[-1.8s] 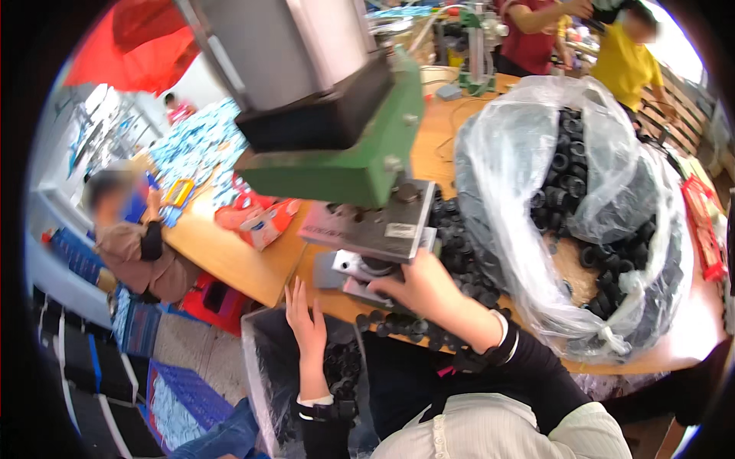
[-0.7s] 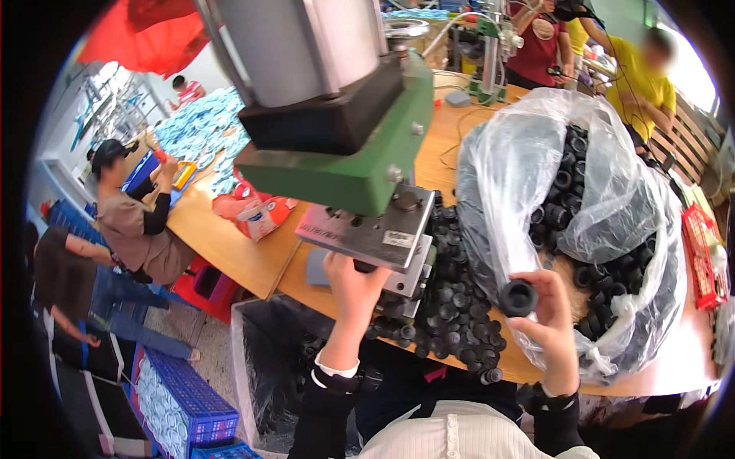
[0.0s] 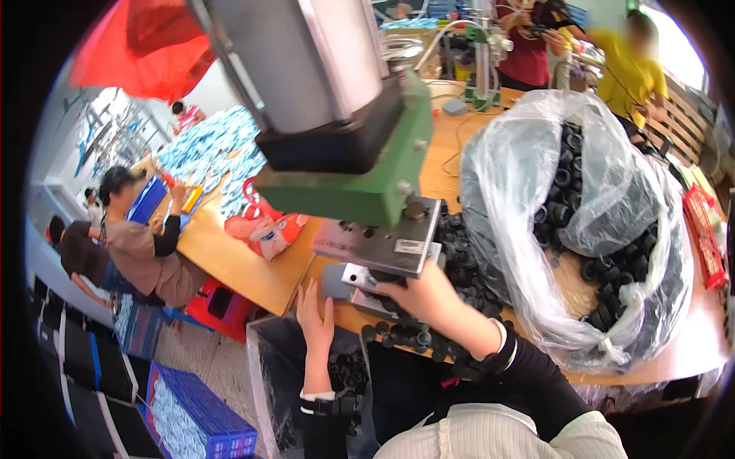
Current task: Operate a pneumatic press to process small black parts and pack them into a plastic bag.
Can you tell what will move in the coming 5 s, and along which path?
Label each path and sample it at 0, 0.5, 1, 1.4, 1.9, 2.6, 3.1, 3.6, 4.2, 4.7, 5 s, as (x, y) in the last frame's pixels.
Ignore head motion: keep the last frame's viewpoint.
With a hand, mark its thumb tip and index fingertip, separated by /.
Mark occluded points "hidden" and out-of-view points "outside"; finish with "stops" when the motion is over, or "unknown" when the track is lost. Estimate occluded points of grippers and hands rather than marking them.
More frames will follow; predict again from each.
black plastic cap: (388, 278) (368, 295) (351, 309) (339, 318) (298, 335) hidden hidden hidden hidden hidden hidden
black plastic cap: hidden (588, 269) (582, 273) (429, 286) (391, 282) hidden hidden (334, 317) (322, 374) hidden hidden
black plastic cap: hidden hidden hidden hidden hidden hidden (602, 265) (519, 302) (419, 286) (392, 278) (382, 279)
left hand: (329, 305)/(313, 290) (334, 283)/(334, 273) (393, 259)/(376, 248) (353, 311)/(333, 300) (308, 332)/(293, 328) (332, 283)/(328, 270) (371, 265)/(354, 248) (350, 315)/(325, 303) (328, 371)/(313, 370) (338, 281)/(335, 268) (339, 287)/(335, 271)
right hand: (380, 292)/(383, 261) (589, 277)/(584, 255) (580, 282)/(586, 260) (427, 304)/(433, 265) (382, 284)/(382, 264) (555, 292)/(569, 269) (600, 276)/(615, 263) (526, 312)/(518, 269) (398, 291)/(417, 261) (382, 293)/(387, 257) (509, 294)/(526, 263)

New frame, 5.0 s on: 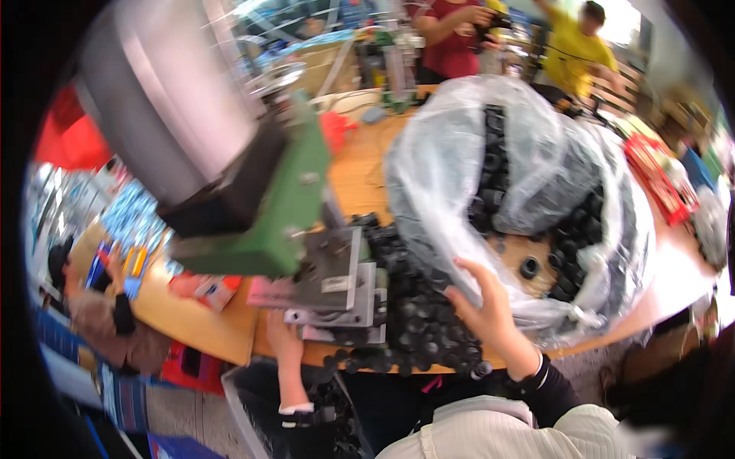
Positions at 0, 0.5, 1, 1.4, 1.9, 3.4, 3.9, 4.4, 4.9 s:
black plastic cap: (326, 310) (311, 315) (317, 307) (301, 405) hidden hidden hidden hidden hidden
black plastic cap: hidden (529, 266) (442, 301) (329, 309) (326, 309) (288, 389) hidden hidden hidden
black plastic cap: hidden hidden hidden hidden hidden (353, 315) (325, 309) hidden hidden
left hand: (292, 323)/(284, 308) (317, 318)/(287, 298) (335, 303)/(307, 294) (311, 399)/(289, 398) (292, 311)/(287, 302) (302, 381)/(283, 377) (289, 342)/(275, 328) (290, 323)/(287, 310) (316, 292)/(293, 280)
right hand: (457, 295)/(466, 260) (522, 280)/(524, 257) (438, 325)/(439, 285) (329, 316)/(325, 292) (410, 325)/(416, 280) (352, 331)/(350, 289) (333, 331)/(324, 292) (493, 211)/(494, 195) (504, 260)/(515, 225)

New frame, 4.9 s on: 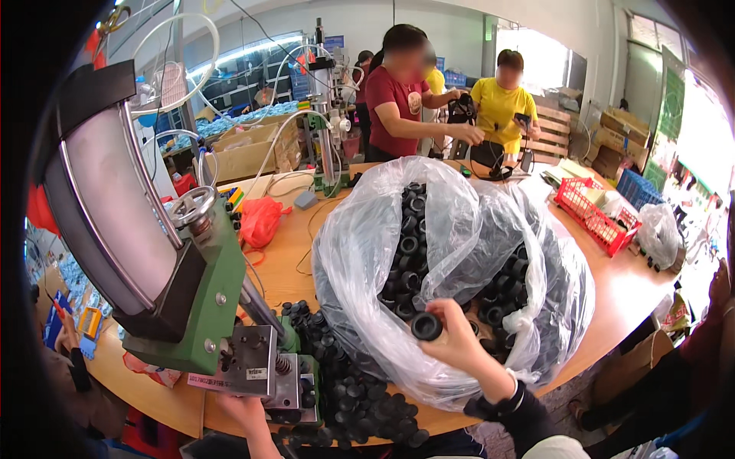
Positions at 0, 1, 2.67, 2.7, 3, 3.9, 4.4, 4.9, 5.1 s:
black plastic cap: (426, 327) (262, 395) outside outside hidden hidden hidden hidden hidden
black plastic cap: hidden hidden (263, 395) (260, 394) (259, 398) (236, 430) (226, 444) hidden hidden
black plastic cap: hidden hidden hidden hidden hidden (433, 350) (274, 398) (260, 395) (261, 395)
left hand: (252, 377)/(232, 366) (235, 423)/(217, 410) (236, 456)/(221, 458) (233, 456)/outside (239, 405)/(226, 391) (259, 386)/(242, 379) (238, 442)/(220, 437) (233, 402)/(223, 389) (238, 401)/(229, 384)
right hand: (421, 341)/(428, 308) (265, 409)/(255, 382) (266, 398)/(261, 376) (265, 398)/(259, 380) (271, 419)/(262, 374) (427, 368)/(425, 331) (269, 403)/(263, 372) (256, 400)/(248, 382) (256, 398)/(249, 381)

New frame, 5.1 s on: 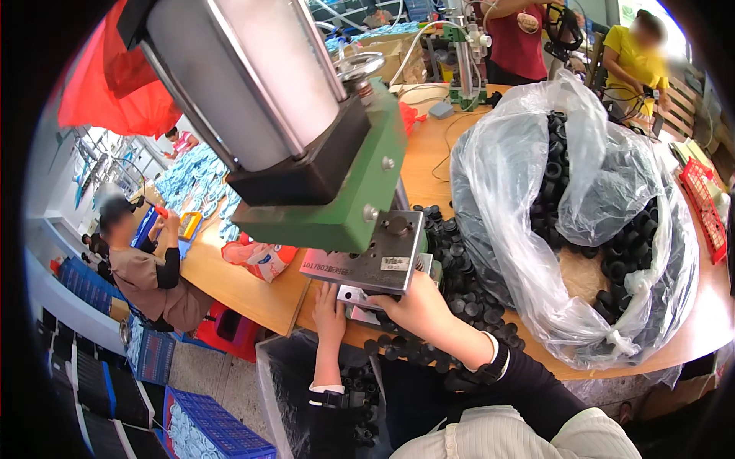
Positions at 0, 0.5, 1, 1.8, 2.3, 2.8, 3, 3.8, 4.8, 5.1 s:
black plastic cap: (380, 295) hidden hidden (345, 330) (325, 390) hidden hidden hidden hidden hidden
black plastic cap: hidden hidden (602, 300) (547, 296) (401, 302) (376, 293) (376, 294) hidden hidden hidden
left hand: (340, 301)/(335, 282) (333, 300)/(325, 287) (365, 283)/(341, 266) (353, 327)/(332, 316) (328, 383)/(316, 382) (338, 304)/(333, 289) (345, 302)/(343, 289) (547, 357)/(568, 306) (569, 316)/(571, 280) (578, 307)/(570, 286)
right hand: (374, 297)/(372, 277) (552, 298)/(561, 278) (597, 309)/(607, 294) (556, 286)/(545, 276) (388, 310)/(400, 277) (374, 301)/(374, 279) (404, 330)/(410, 286) (605, 139)/(604, 137) (663, 299)/(669, 296) (616, 297)/(623, 292)

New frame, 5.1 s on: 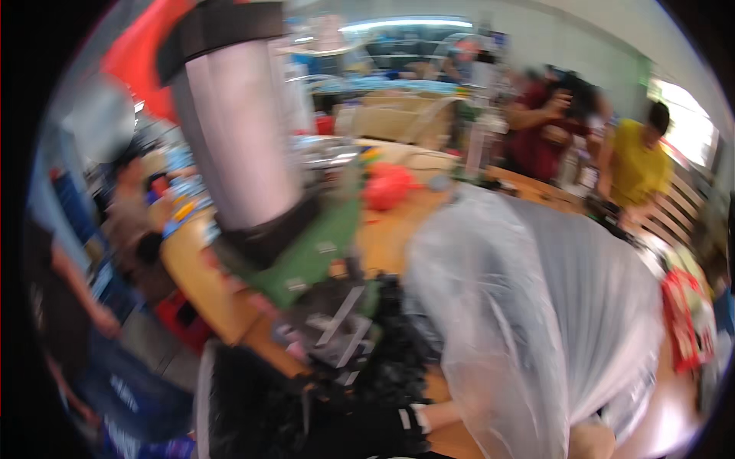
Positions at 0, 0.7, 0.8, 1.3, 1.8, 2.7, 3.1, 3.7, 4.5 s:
large clear plastic bag: (534, 321) (494, 289) (492, 288) (549, 333) (567, 344) (531, 326) (552, 325) (546, 335) (526, 314)
left hand: (505, 400)/(503, 379) (498, 387)/(495, 362) (499, 389)/(496, 363) (482, 400)/(484, 371) (480, 401)/(497, 362) unknown
right hand: (514, 406)/(526, 403) (439, 410)/(446, 405) (440, 411)/(445, 406) outside (605, 389)/(603, 394) (535, 225)/(532, 224) (697, 328)/(700, 329) (694, 370)/(709, 359) (524, 282)/(502, 254)

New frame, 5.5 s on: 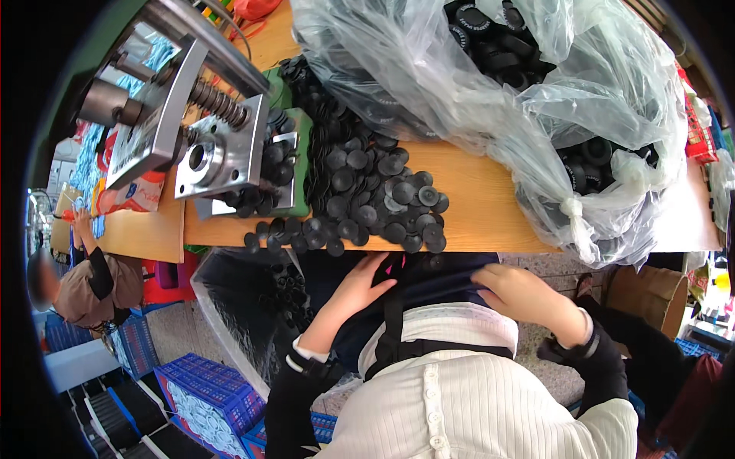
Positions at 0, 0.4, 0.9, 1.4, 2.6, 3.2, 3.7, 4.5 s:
handful of black discs: (404, 216) (404, 216) (404, 216) (393, 236) hidden hidden hidden hidden
left hand: (397, 283)/(391, 254) (405, 252)/(403, 230) (286, 240)/(241, 229) (393, 263)/(391, 249) (374, 341)/(369, 341) (366, 376)/(368, 377) (378, 194)/(347, 175) (376, 167)/(351, 163)
right hand: (486, 297)/(482, 282) (426, 279)/(414, 245) (424, 231)/(453, 176) (423, 258)/(405, 225) (503, 290)/(505, 283) (480, 275)/(485, 268) (470, 277)/(473, 272) (468, 264)/(475, 260)

